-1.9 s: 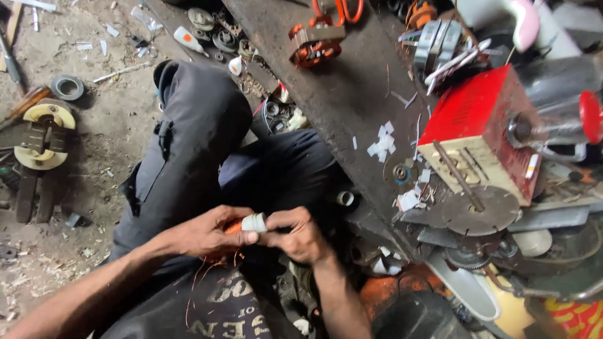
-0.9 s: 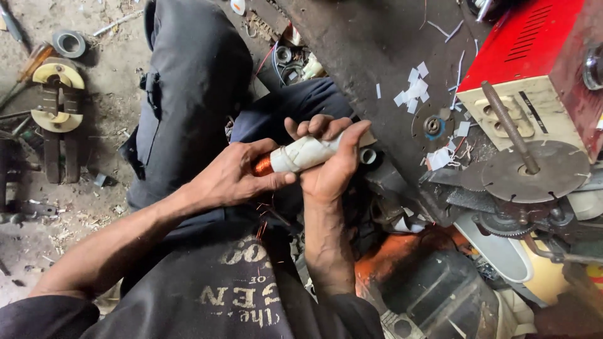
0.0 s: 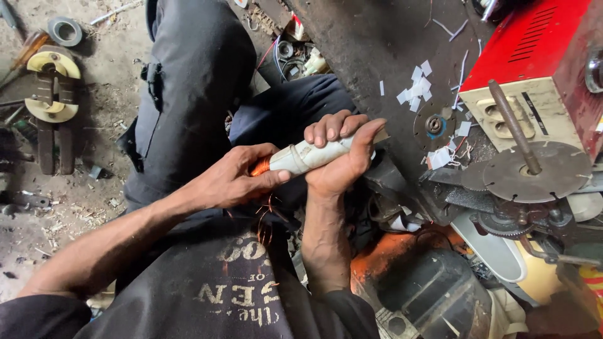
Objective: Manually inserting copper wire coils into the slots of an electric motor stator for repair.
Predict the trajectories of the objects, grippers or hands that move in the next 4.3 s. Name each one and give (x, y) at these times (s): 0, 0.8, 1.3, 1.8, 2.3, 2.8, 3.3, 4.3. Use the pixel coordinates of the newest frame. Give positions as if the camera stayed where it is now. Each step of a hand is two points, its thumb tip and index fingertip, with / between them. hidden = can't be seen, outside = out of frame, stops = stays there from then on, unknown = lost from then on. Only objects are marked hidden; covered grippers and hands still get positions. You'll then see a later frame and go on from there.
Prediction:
white plastic pipe former: (318, 152) (319, 152) (321, 151) (328, 150) (386, 173) (297, 159) hidden hidden
bundle of copper wire coils: (259, 168) (253, 172) (247, 175) (245, 173) (237, 188) (239, 183) (243, 184) (262, 165)
left hand: (288, 178)/(279, 179) (279, 180)/(271, 185) (275, 181)/(265, 188) (271, 178)/(257, 186) (262, 178)/(262, 182) (256, 169)/(262, 172) (263, 167)/(268, 173) (271, 117)/(280, 136)
right hand: (382, 125)/(348, 136) (396, 117)/(361, 129) (406, 114)/(371, 126) (423, 115)/(386, 125) (481, 214)/(453, 183) (279, 181)/(283, 167) (354, 161)/(364, 148) (256, 191)/(271, 122)

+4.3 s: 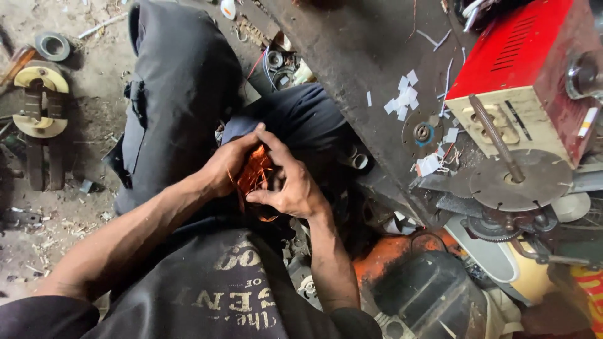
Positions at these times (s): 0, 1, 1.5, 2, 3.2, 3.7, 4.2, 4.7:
bundle of copper wire coils: (254, 171) (393, 32) (385, 30) (379, 26) (415, 14) (383, 24) (393, 17) (381, 20)
left hand: (262, 124)/(272, 142) (336, 78)/(365, 5) (361, 62)/(371, 8) (359, 61)/(367, 12) (361, 59)/(362, 7) (362, 63)/(366, 13) (360, 63)/(359, 9) (344, 58)/(351, 13)
right hand: (248, 198)/(261, 130) (388, 40)/(417, 5) (376, 46)/(403, 3) (396, 31)/(408, 22) (404, 17)/outside (391, 24)/(410, 14) (433, 26)/(436, 13) (362, 45)/outside

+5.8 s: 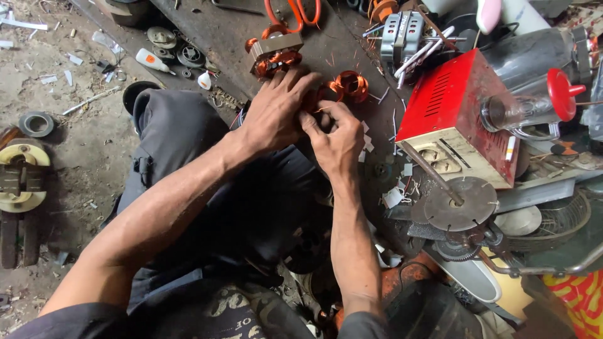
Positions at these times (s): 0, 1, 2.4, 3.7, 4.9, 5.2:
single copper wire coil: (312, 99) (304, 106) (303, 124) (312, 112) stops
left hand: (300, 119)/(320, 73) (304, 119)/(312, 107) (317, 117)/(314, 121) (315, 104)/(316, 113) (318, 106)/(316, 100) (318, 112)/(317, 115)
right hand: (300, 117)/(314, 110) (331, 115)/(334, 83) (320, 111)/(324, 107) (274, 268)/(247, 257) (319, 127)/(325, 87) (326, 103)/(326, 108)

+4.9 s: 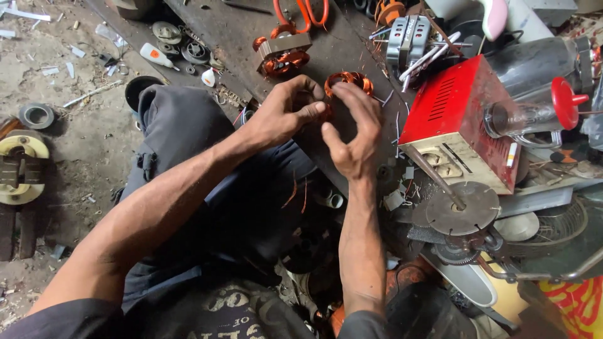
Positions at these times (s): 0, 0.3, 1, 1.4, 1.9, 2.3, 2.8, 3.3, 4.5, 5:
left hand: (324, 106)/(322, 100) (324, 112)/(323, 115) (324, 111)/(319, 122) (320, 105)/(319, 117) (325, 119)/(320, 130) (321, 116)/(317, 128) (322, 122)/(316, 132) (318, 113)/(316, 112) (319, 118)/(305, 107) (318, 106)/(299, 101)
right hand: (325, 127)/(331, 87) (332, 104)/(332, 109) (337, 114)/(333, 101) (328, 124)/(329, 117) (333, 106)/(330, 105) (333, 107)/(331, 104) (332, 108)/(334, 114) (374, 119)/(379, 110) (326, 116)/(323, 107) (310, 148)/(299, 144)

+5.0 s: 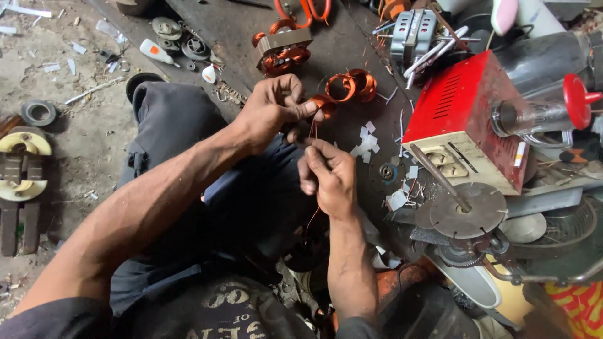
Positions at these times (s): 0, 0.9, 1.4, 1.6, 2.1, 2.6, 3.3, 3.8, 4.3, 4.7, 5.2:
single copper wire coil: (321, 106) (321, 109) (318, 110) (319, 114) (309, 117) (308, 113) (309, 113) (308, 113) (309, 111) (315, 115) (307, 114)
left hand: (319, 104)/(299, 99) (317, 107)/(289, 105) (315, 108)/(285, 107) (315, 110)/(284, 107) (308, 118)/(277, 109) (309, 101)/(274, 110) (310, 103)/(273, 109) (311, 104)/(273, 113) (307, 100)/(277, 111) (294, 123)/(294, 119) (282, 113)/(272, 122)
right hand: (311, 147)/(299, 143) (299, 124)/(305, 121) (295, 123)/(306, 123) (291, 123)/(305, 130) (307, 122)/(307, 123) (309, 118)/(314, 125) (309, 113)/(312, 124) (317, 118)/(316, 130) (322, 118)/(315, 124) (313, 122)/(322, 125) (317, 123)/(322, 126)

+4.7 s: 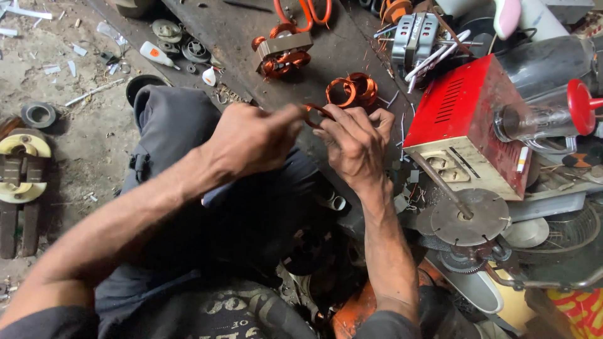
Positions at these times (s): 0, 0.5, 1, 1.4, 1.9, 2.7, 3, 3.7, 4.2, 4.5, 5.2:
single copper wire coil: (316, 116) (307, 115) (310, 109) (319, 103) (317, 99) (314, 92) hidden hidden hidden hidden hidden
motor stator with copper windings: (283, 52) (283, 52) (283, 52) hidden hidden (305, 74) (304, 74) (304, 76) (302, 78) (300, 81) (298, 71)
left hand: (294, 124)/(295, 121) (282, 115)/(273, 123) (289, 127)/(279, 132) (336, 40)/(292, 50) (343, 67)/(325, 69) (276, 56)/(300, 58) (272, 61)/(303, 64) (275, 74)/(292, 69) (272, 69)/(303, 62) (270, 72)/(297, 62) (259, 42)/(253, 42)
right hand: (313, 123)/(323, 126) (318, 124)/(322, 127) (310, 121)/(318, 123) (320, 117)/(326, 113) (307, 108)/(314, 107) (317, 98)/(315, 108) (315, 96)/(316, 105) (317, 102)/(321, 102) (317, 97)/(318, 96) (314, 99)/(312, 93) (303, 96)/(308, 86)

